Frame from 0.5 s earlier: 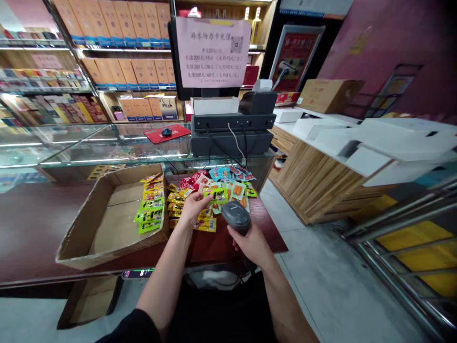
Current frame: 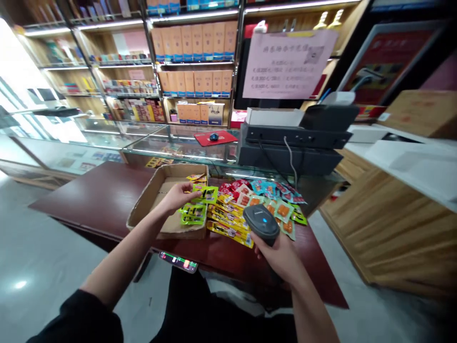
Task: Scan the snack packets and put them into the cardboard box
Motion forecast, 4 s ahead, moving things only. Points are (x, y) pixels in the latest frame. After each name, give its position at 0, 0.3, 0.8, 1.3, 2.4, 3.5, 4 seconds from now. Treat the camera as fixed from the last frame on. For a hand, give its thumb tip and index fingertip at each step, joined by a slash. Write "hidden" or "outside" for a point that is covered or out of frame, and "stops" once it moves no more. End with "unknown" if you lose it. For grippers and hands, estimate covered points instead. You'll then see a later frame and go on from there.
black handheld barcode scanner: (261, 223) (251, 221) (250, 220) (284, 233) (299, 248) (287, 245) (275, 234)
green snack packet: (205, 194) (191, 202) stops
green snack packet: (298, 215) (298, 215) (298, 215) (298, 215) (268, 214) (262, 208) (235, 193)
left hand: (204, 194)/(200, 194) (190, 201)/(182, 203) (190, 199)/(185, 197) (250, 208)/(243, 203) (268, 220)/(271, 216) (259, 210)/(249, 204) (231, 193)/(224, 189)
right hand: (250, 234)/(254, 232) (240, 231)/(244, 233) (239, 229)/(244, 231) (273, 241)/(276, 243) (290, 256)/(291, 259) (278, 253)/(280, 258) (264, 242)/(268, 245)

